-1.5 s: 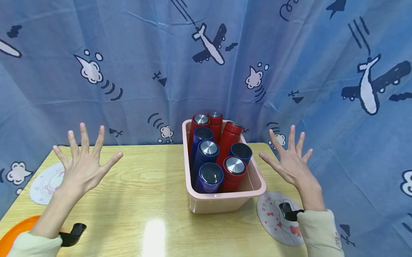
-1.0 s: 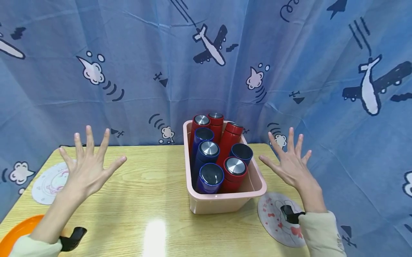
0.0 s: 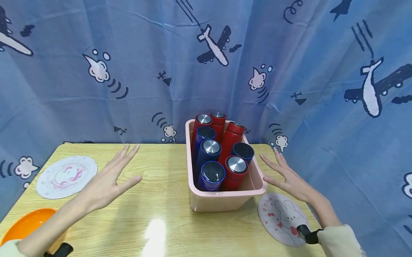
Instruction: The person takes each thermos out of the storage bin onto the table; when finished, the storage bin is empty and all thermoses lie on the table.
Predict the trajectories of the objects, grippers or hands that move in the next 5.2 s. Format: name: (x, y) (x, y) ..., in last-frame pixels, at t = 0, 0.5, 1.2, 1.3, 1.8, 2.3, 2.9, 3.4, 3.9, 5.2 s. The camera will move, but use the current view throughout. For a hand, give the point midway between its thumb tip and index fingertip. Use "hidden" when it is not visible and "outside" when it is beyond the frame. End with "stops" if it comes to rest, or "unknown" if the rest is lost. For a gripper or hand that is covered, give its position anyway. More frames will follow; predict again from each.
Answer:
glossy blue thermos with black lid: (212, 178) (212, 178) (212, 178) (212, 178) (212, 178) (212, 179) (212, 179) (208, 173) (208, 165) (185, 149)
left hand: (148, 161) (171, 166) (205, 171) (208, 171) (218, 171) (220, 174) (219, 174) (215, 164) (216, 147) (189, 118)
right hand: (269, 166) (265, 185) (266, 191) stops

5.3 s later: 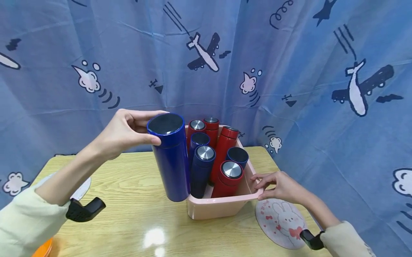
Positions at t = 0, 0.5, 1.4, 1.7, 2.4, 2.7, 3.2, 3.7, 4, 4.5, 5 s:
glossy blue thermos with black lid: (172, 158) (159, 169) (159, 173) (157, 167) (156, 155) (157, 153) (160, 149) stops
left hand: (175, 128) (164, 146) (164, 153) (163, 147) (162, 136) (163, 135) (165, 133) (164, 133) (162, 133) (162, 132) (157, 128)

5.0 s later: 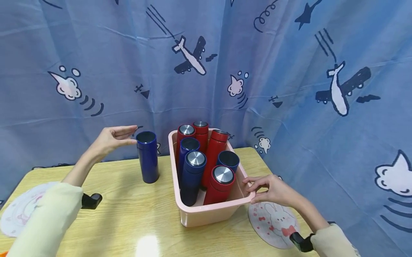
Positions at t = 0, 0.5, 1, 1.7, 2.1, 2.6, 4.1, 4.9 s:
left hand: (144, 135) (143, 141) (155, 152) (186, 164) (193, 158) (201, 154) (201, 163) (198, 158)

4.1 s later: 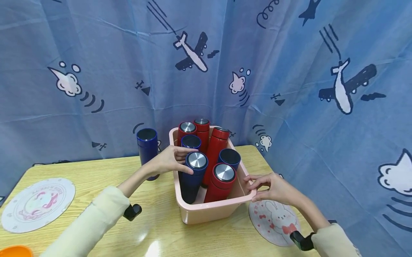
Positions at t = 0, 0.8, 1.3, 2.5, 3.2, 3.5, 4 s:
matte navy thermos with silver lid: (192, 177) (191, 174) (190, 167) (189, 156) (174, 150) (152, 154) (139, 167)
left hand: (202, 161) (200, 156) (197, 148) (193, 126) (173, 113) (149, 121) (138, 138)

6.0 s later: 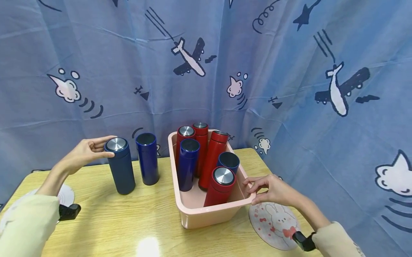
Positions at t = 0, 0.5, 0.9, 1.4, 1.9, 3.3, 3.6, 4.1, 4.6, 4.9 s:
left hand: (123, 144) (122, 143) (120, 143) (111, 140) (101, 143) (190, 177) (208, 180) (221, 175) (227, 176) (230, 180)

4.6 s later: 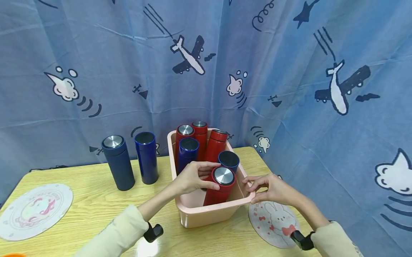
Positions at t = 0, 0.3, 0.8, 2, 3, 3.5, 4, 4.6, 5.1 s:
red thermos with silver lid: (220, 187) (221, 189) (222, 189) (215, 181) (195, 167) (184, 164) (157, 166) (126, 185) (104, 190)
left hand: (227, 175) (230, 180) (233, 180) (225, 167) (203, 140) (189, 126) (161, 138) (126, 161) (102, 169)

